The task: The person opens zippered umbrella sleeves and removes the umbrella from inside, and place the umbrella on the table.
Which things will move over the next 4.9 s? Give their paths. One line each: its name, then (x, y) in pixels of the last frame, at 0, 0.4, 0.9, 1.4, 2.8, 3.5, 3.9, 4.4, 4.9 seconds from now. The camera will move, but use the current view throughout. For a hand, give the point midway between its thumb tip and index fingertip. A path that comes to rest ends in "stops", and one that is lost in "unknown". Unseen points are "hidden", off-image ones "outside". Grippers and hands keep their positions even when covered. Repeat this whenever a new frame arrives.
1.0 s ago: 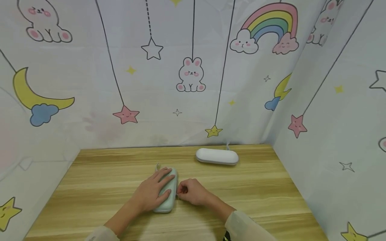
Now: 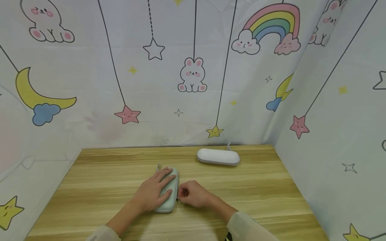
right hand: (177, 197) (177, 199) (176, 201) (176, 203) (173, 209) (173, 209) (175, 208) (181, 204) (185, 195)

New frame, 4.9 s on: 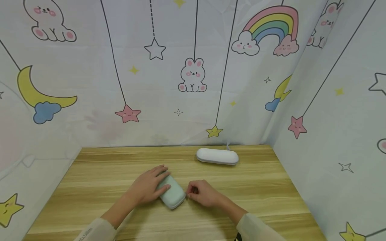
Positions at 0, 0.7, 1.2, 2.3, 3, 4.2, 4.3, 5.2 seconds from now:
right hand: (185, 194) (187, 182) (187, 180) (188, 183) (188, 185) (187, 188) (187, 189) (186, 192)

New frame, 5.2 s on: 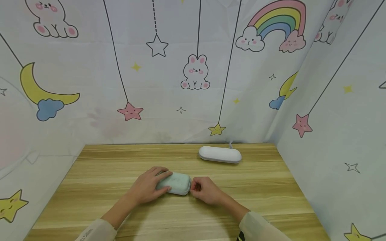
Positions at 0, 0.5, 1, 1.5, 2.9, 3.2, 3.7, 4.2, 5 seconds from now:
right hand: (188, 190) (187, 192) (186, 193) (184, 194) (189, 176) (189, 173) (188, 173) (187, 174) (186, 177)

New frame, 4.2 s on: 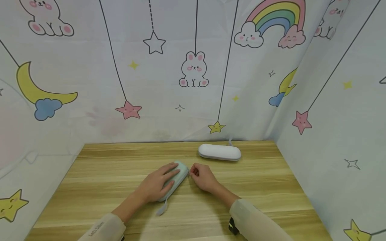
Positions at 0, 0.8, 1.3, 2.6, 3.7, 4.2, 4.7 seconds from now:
right hand: (187, 172) (186, 175) (185, 176) (183, 180) (181, 184) (179, 187) (178, 188)

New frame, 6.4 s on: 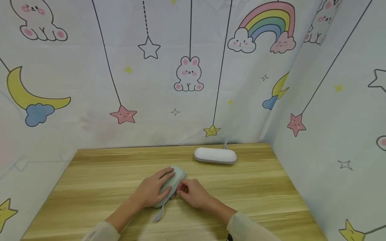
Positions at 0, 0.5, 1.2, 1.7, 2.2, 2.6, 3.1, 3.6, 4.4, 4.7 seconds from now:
left hand: (171, 178) (164, 179) (162, 186) (162, 183) (161, 182) (158, 182) (154, 180) (152, 177) (151, 179) (155, 180)
right hand: (175, 189) (181, 167) (178, 165) (176, 166) (176, 166) (178, 169) (180, 175) (180, 181) (176, 182) (175, 181)

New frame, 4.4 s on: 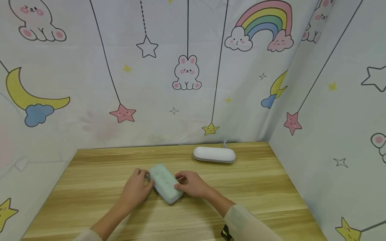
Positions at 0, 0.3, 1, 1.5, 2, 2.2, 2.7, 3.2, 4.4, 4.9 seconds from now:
left hand: (148, 176) (152, 177) (158, 171) (158, 170) (158, 170) (158, 170) (158, 170) (162, 171) (165, 173) (165, 173)

